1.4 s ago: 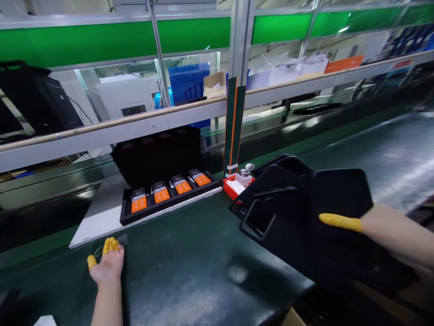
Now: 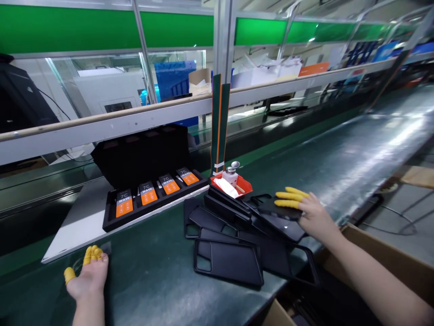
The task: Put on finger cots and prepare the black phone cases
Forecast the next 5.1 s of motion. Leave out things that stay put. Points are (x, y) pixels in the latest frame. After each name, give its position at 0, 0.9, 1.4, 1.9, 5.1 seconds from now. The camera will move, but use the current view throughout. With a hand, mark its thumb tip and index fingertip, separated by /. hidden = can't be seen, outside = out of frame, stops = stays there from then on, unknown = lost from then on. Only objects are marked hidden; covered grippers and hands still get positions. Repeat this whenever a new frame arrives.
left hand: (67, 264)/(86, 247) (67, 271)/(88, 247) (68, 270)/(88, 248) (68, 270)/(89, 248) outside
right hand: (295, 206)/(280, 201) (279, 221)/(271, 206) (241, 211)/(242, 194) (257, 197)/(251, 199) unknown

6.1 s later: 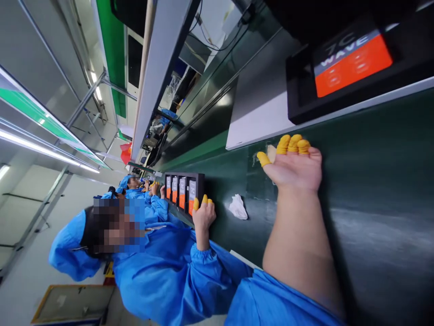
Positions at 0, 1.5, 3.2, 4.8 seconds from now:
left hand: (196, 201)/(206, 199) (258, 151)/(272, 144) (260, 151)/(272, 142) (274, 146)/(296, 135)

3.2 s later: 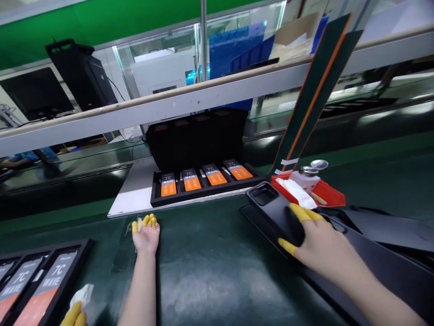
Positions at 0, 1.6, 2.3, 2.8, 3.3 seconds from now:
stack of black phone cases: (325, 240) (324, 229) stops
single black phone case: hidden (333, 280) (254, 261) (236, 255) (236, 250)
left hand: (136, 223)/(144, 217) (144, 221)/(155, 216) (186, 179)/(191, 183) (207, 173)/(213, 189) (149, 180)/(150, 178)
right hand: (280, 235)/(291, 209) (358, 313)/(326, 290) (277, 253)/(271, 249) (227, 237)/(218, 235) (231, 233)/(225, 234)

